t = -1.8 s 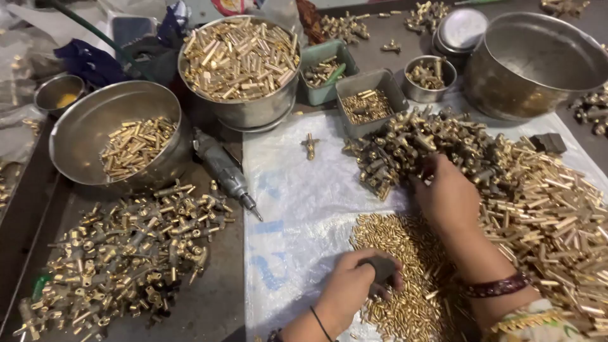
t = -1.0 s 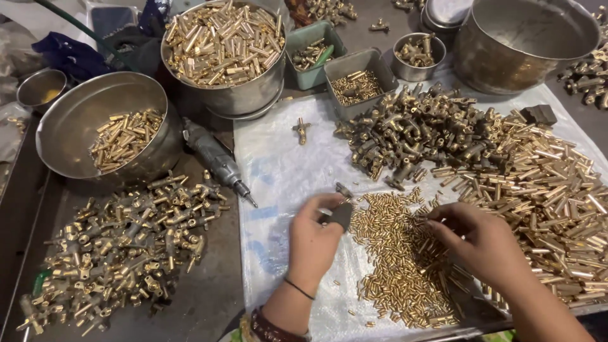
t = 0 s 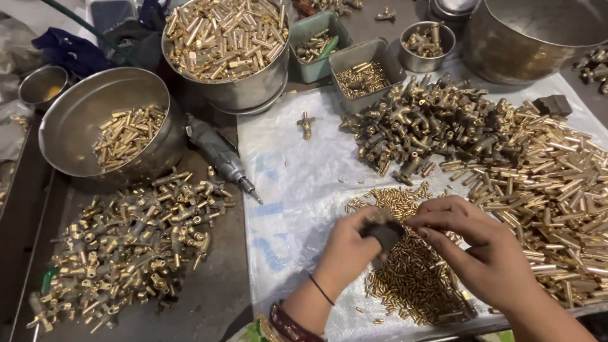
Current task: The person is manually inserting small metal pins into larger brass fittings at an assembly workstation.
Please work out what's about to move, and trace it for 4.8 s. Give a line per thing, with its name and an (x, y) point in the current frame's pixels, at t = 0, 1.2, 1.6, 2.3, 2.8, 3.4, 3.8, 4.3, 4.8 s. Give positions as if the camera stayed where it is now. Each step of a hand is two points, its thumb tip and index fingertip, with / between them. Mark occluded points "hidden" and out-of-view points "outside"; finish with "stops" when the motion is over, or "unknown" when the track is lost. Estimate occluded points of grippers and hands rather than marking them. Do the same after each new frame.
first bunch of dark brass fittings: (380, 224) (377, 227) (375, 227) (384, 238) (382, 263) (379, 248) (369, 236) (371, 249) (380, 253)
left hand: (389, 233)/(395, 220) (398, 236)/(403, 217) (395, 236)/(399, 221) (393, 251)/(398, 235) (394, 241)/(404, 250) (378, 237)/(393, 235) (361, 205)/(385, 231) (370, 227)/(387, 232) (386, 232)/(395, 238)
right hand: (424, 238)/(411, 222) (448, 170)/(448, 161) (457, 182)/(465, 163) (406, 229)/(401, 221) (405, 234)/(395, 226) (449, 194)/(450, 186) (413, 220)/(410, 207) (389, 241)/(391, 228) (399, 184)/(411, 173)

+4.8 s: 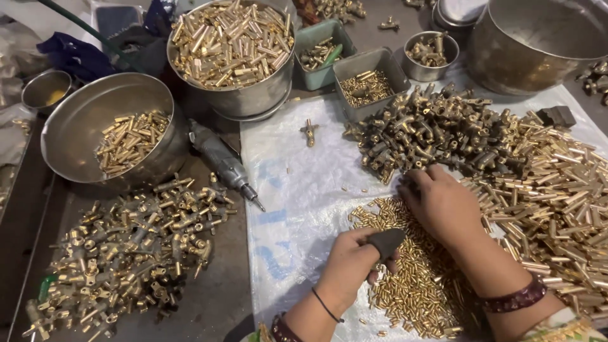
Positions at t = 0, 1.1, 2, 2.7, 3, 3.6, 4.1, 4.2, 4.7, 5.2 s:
first bunch of dark brass fittings: (382, 261) (373, 242) (370, 231) (373, 232) (381, 240) (376, 234) (381, 237) (379, 236) (384, 244) (390, 261)
left hand: (388, 240)/(397, 245) (388, 247)/(378, 226) (377, 245)/(386, 227) (385, 244)/(390, 228) (390, 249)/(390, 226) (391, 244)/(393, 226) (392, 249)/(396, 239) (393, 248)/(393, 240) (389, 265)/(398, 250) (401, 248)/(407, 254)
right hand: (401, 191)/(412, 179) (437, 188)/(440, 176) (419, 186)/(427, 172) (422, 184)/(425, 166) (400, 230)/(396, 213) (454, 182)/(457, 170) (424, 214)/(415, 193) (403, 234)/(392, 219) (401, 238)/(398, 225) (368, 195)/(367, 187)

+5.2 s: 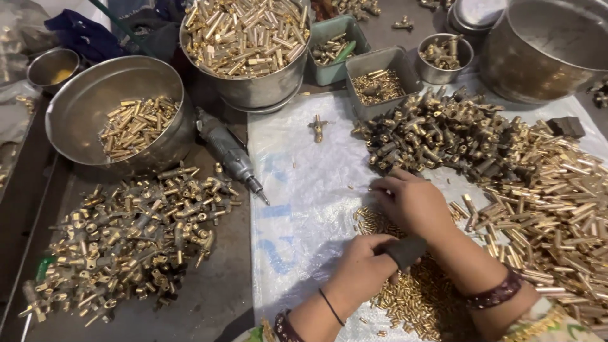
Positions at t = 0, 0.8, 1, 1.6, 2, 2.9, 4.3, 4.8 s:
first bunch of dark brass fittings: (395, 263) (370, 247) (391, 264) (389, 263) (388, 261) (381, 260) (382, 234) (384, 235)
left hand: (408, 251)/(413, 258) (369, 217)/(383, 228) (402, 246)/(412, 256) (422, 286)/(431, 287) (395, 232)/(410, 254) (381, 233)/(395, 240) (402, 241)/(406, 228) (400, 245)/(403, 232)
right hand: (377, 196)/(376, 187) (398, 227)/(395, 216) (404, 205)/(403, 193) (358, 186)/(361, 179) (416, 211)/(411, 194) (401, 256)/(404, 244) (427, 242)/(423, 225) (424, 257)/(425, 238)

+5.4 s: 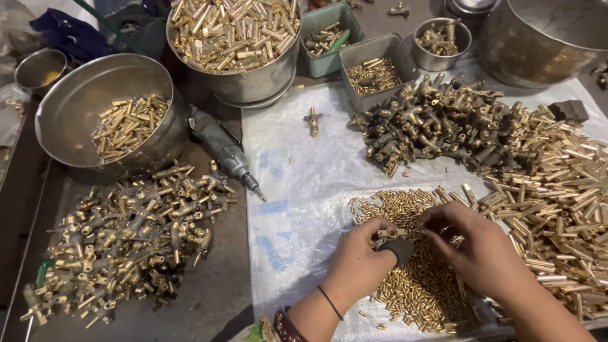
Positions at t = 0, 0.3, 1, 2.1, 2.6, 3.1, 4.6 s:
first bunch of dark brass fittings: (389, 235) (392, 232) (393, 239) (393, 245) (401, 247) (399, 255) (371, 253)
left hand: (404, 247)/(397, 234) (401, 244)/(402, 226) (408, 250)/(404, 240) (406, 258)/(405, 237) (415, 262)/(413, 247) (413, 272)/(420, 263) (368, 211)/(386, 221)
right hand: (425, 236)/(425, 220) (425, 242)/(417, 229) (436, 228)/(429, 220) (434, 230)/(420, 210) (421, 235)/(417, 227) (420, 247)/(414, 238) (393, 240)/(392, 222)

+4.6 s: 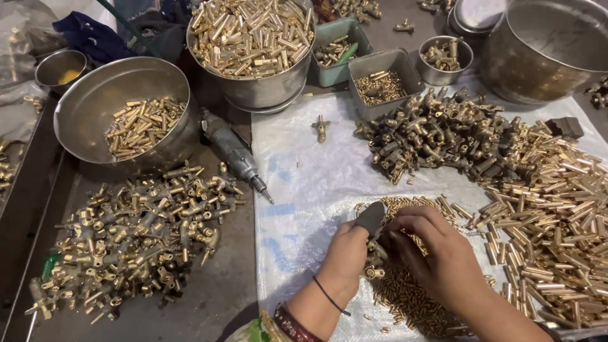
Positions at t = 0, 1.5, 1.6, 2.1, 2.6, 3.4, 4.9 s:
first bunch of dark brass fittings: (374, 255) (307, 232) (200, 210) (154, 199) (154, 199) (154, 199) hidden
second bunch of dark brass fittings: hidden hidden hidden (462, 157) (409, 212) (366, 211) (384, 239)
left hand: (373, 214)/(389, 224) (303, 213)/(320, 205) (231, 197)/(231, 180) (280, 196)/(268, 176) (373, 220)/(392, 216) (367, 224)/(367, 192) (391, 253)/(399, 229)
right hand: (397, 241)/(397, 224) (424, 228)/(422, 221) (449, 211)/(448, 205) (448, 174)/(456, 152) (424, 225)/(418, 201) (439, 275)/(427, 250) (401, 243)/(401, 231)

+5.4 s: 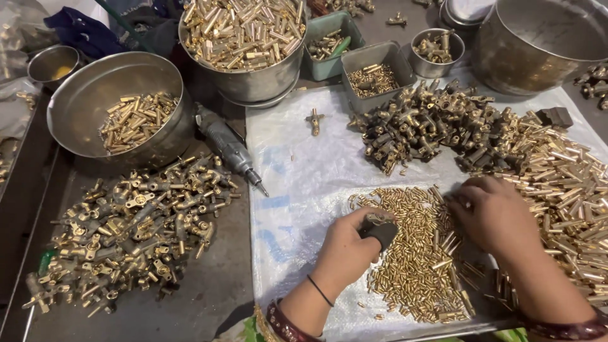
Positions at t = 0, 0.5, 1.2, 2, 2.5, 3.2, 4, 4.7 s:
second bunch of dark brass fittings: (376, 220) (387, 232) (390, 239) (371, 242) (372, 240) (366, 242) (371, 244) (377, 244)
left hand: (391, 231)/(394, 218) (393, 246)/(400, 236) (395, 254)/(404, 246) (375, 216)/(384, 239) (377, 210)/(385, 232) (363, 211)/(376, 229) (365, 221)/(381, 228) (377, 210)/(391, 235)
right hand: (451, 204)/(457, 191) (412, 223)/(406, 212) (406, 230)/(407, 219) (440, 192)/(436, 183) (437, 195)/(442, 188) (382, 241)/(382, 224) (385, 242)/(388, 230) (407, 174)/(404, 151)

